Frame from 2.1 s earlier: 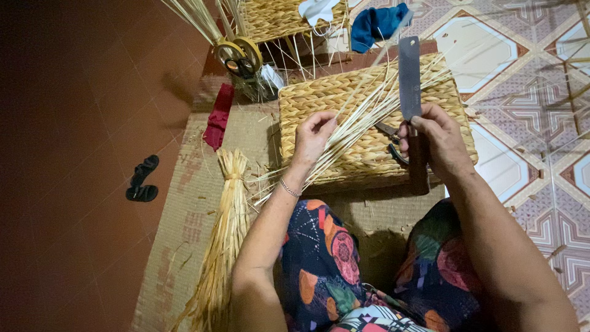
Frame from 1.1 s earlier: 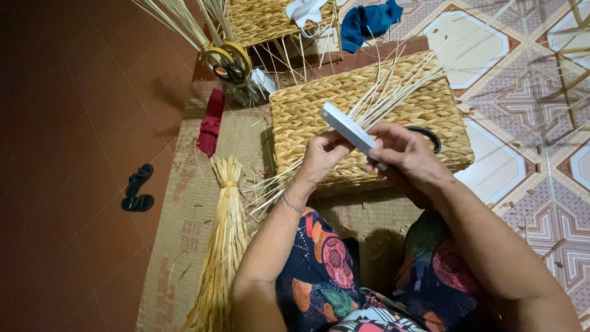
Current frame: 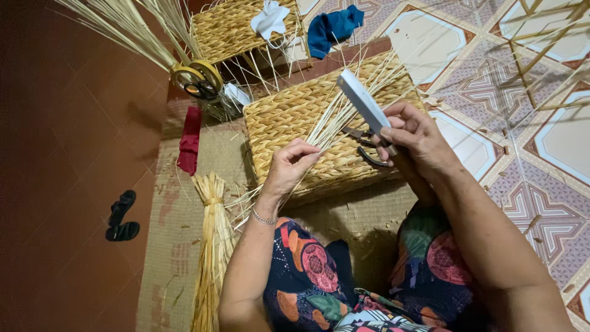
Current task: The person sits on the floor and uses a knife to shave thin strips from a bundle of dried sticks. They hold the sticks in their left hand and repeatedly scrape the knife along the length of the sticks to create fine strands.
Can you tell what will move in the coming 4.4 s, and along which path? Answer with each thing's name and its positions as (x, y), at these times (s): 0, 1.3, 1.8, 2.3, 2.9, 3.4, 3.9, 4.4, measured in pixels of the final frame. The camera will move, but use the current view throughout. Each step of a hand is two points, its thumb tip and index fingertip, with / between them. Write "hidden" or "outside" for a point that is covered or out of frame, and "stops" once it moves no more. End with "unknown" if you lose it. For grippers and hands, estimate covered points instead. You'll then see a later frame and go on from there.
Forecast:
knife with wooden handle: (387, 140) (394, 134) (378, 142) (366, 157) (374, 151) (391, 135) (351, 155) (374, 141)
thin pale strip: (346, 141) (338, 132) (345, 147) (344, 150) (344, 154) (336, 147) (334, 140) (340, 140)
left hand: (317, 157)/(320, 153) (310, 147)/(313, 142) (323, 161)/(327, 157) (328, 157)/(329, 155) (321, 165)/(323, 164) (301, 162)/(302, 161) (327, 142)/(327, 144) (317, 151)/(317, 152)
right hand: (385, 131)/(381, 118) (390, 130)/(386, 103) (371, 138)/(370, 129) (361, 154)/(352, 139) (371, 142)/(364, 127) (387, 127)/(386, 110) (348, 148)/(345, 135) (373, 134)/(371, 120)

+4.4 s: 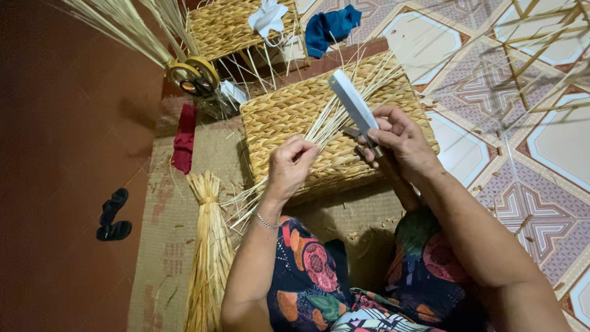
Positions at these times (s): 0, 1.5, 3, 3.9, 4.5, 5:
knife with wooden handle: (373, 140) (353, 159) (385, 145) (387, 139) (361, 143) (391, 131)
thin pale strip: (339, 138) (337, 140) (193, 123) (339, 131) (339, 135) (339, 141)
left hand: (316, 150)/(317, 150) (324, 152)/(330, 145) (240, 137)/(236, 133) (315, 142)/(316, 133) (325, 150)/(327, 144) (310, 157)/(312, 153)
right hand: (372, 133)/(371, 119) (348, 152)/(335, 140) (381, 136)/(365, 126) (383, 131)/(371, 115) (355, 134)/(352, 130) (387, 121)/(383, 113)

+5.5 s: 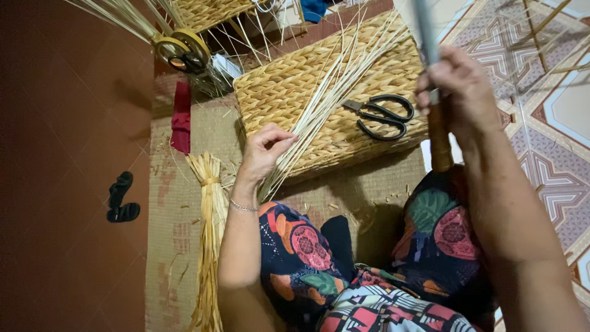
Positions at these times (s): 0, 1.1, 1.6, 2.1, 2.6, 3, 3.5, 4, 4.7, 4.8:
knife with wooden handle: (433, 78) (369, 125) (391, 111) (427, 85) (414, 92) (408, 87) (402, 97) (377, 126) (416, 96) (426, 91)
thin pale strip: (327, 124) (334, 124) (335, 128) (298, 134) (265, 91) (265, 88) (258, 99) stops
thin pale strip: hidden hidden hidden hidden hidden hidden (306, 113) (298, 111) (310, 132) (309, 134)
left hand: (291, 143)/(294, 138) (315, 138)/(319, 133) (305, 146)/(306, 143) (280, 148)/(283, 146) (264, 97)/(265, 95) (268, 93)/(265, 89) (304, 113)/(305, 114) (290, 110)/(295, 106) (282, 151)/(283, 146) (276, 153)/(278, 149)
right hand: (431, 66)/(427, 61) (365, 111)/(361, 107) (391, 101)/(389, 95) (427, 75)/(429, 68) (416, 87)/(414, 70) (411, 79)/(409, 63) (402, 88)/(396, 66) (374, 115)/(361, 91) (413, 83)/(409, 64) (425, 77)/(423, 56)

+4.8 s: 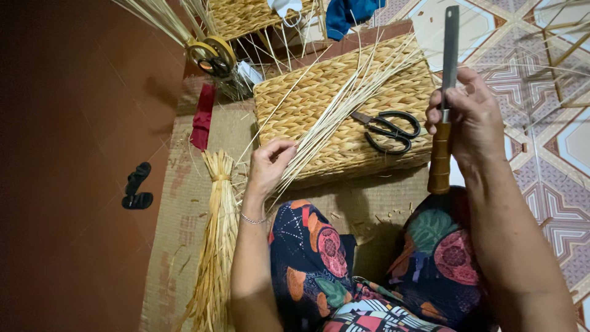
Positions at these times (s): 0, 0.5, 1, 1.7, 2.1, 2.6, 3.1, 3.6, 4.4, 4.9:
knife with wooden handle: (446, 101) (343, 157) (333, 146) (330, 156) (376, 138) (419, 73) (406, 78) (403, 87) stops
thin pale strip: (327, 134) (323, 142) (322, 141) (310, 127) (251, 120) (305, 145) (314, 149) (319, 156) (322, 143) (312, 147)
left hand: (294, 149)/(296, 145) (311, 150)/(317, 147) (294, 149)/(309, 134) (304, 132)/(306, 121) (222, 119)/(227, 111) (302, 124)/(312, 125) (314, 127)/(321, 123) (319, 130)/(322, 124) (333, 129)/(335, 123) (312, 120)/(313, 117)
right hand: (446, 89)/(446, 69) (344, 146)/(334, 137) (357, 131)/(341, 108) (352, 146)/(330, 124) (394, 142)/(379, 109) (413, 82)/(413, 46) (401, 94)/(406, 76) (410, 128)/(414, 110) (385, 151)/(372, 120) (388, 138)/(392, 117)

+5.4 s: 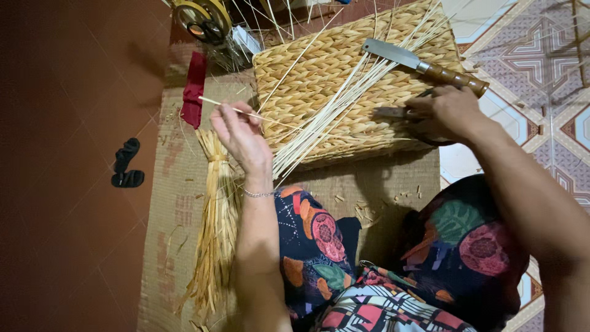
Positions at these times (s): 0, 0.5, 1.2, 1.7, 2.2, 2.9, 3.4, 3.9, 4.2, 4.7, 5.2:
knife with wooden handle: (424, 68) (424, 68) (431, 65) (435, 65) (441, 59) (358, 166) (335, 182) (353, 173) (363, 166) (381, 145) (369, 140)
thin pale strip: (272, 121) (286, 125) (272, 113) (294, 126) (274, 123) (311, 154) (323, 164) (340, 153) (348, 148) (341, 150) (366, 133)
left hand: (222, 106)/(230, 106) (209, 113)/(211, 110) (270, 106)/(265, 106) (287, 130)/(293, 124) (274, 115)/(272, 105) (303, 161)/(311, 153) (305, 185)/(309, 187) (308, 191)/(314, 193) (297, 204)/(302, 207) (268, 219)/(273, 220) (286, 174)/(275, 156)
right hand: (418, 128)/(409, 99) (376, 134)/(365, 133) (424, 72)/(428, 71) (432, 67)/(436, 66) (445, 68)/(437, 42) (346, 153)/(329, 138) (325, 176)/(316, 170) (344, 166)/(335, 163) (356, 156)/(347, 154) (376, 131)/(370, 132) (367, 124)/(363, 128)

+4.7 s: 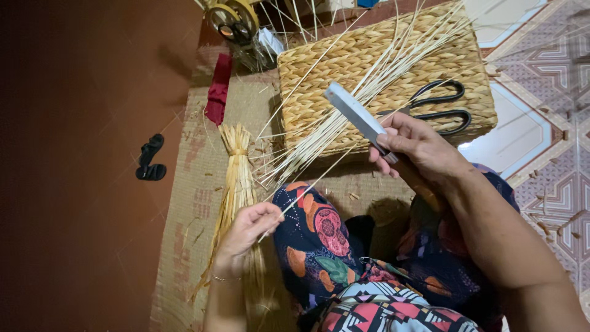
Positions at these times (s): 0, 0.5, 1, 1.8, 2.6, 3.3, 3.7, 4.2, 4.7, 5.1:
knife with wooden handle: (385, 148) (374, 143) (392, 138) (424, 125) (454, 112) (369, 166) (381, 153) (396, 140) (411, 129) (424, 122)
thin pale strip: (348, 152) (372, 136) (370, 139) (334, 157) (314, 159) (336, 146) (349, 146) (329, 158) (313, 159) (286, 171)
left hand: (276, 217)/(280, 218) (293, 173)/(284, 157) (327, 157)/(329, 155) (255, 195)/(257, 190) (216, 205)/(215, 199) (328, 151)/(335, 145) (324, 161)/(330, 156) (283, 184)/(288, 176) (243, 201)/(245, 194) (219, 208)/(221, 203)
right hand: (380, 134)/(376, 135) (372, 127)/(369, 131) (392, 121)/(386, 126) (426, 112)/(420, 114) (458, 97)/(455, 98) (361, 154)/(342, 138) (377, 140)/(365, 131) (395, 125)/(385, 116) (411, 115)/(406, 104) (422, 109)/(419, 98)

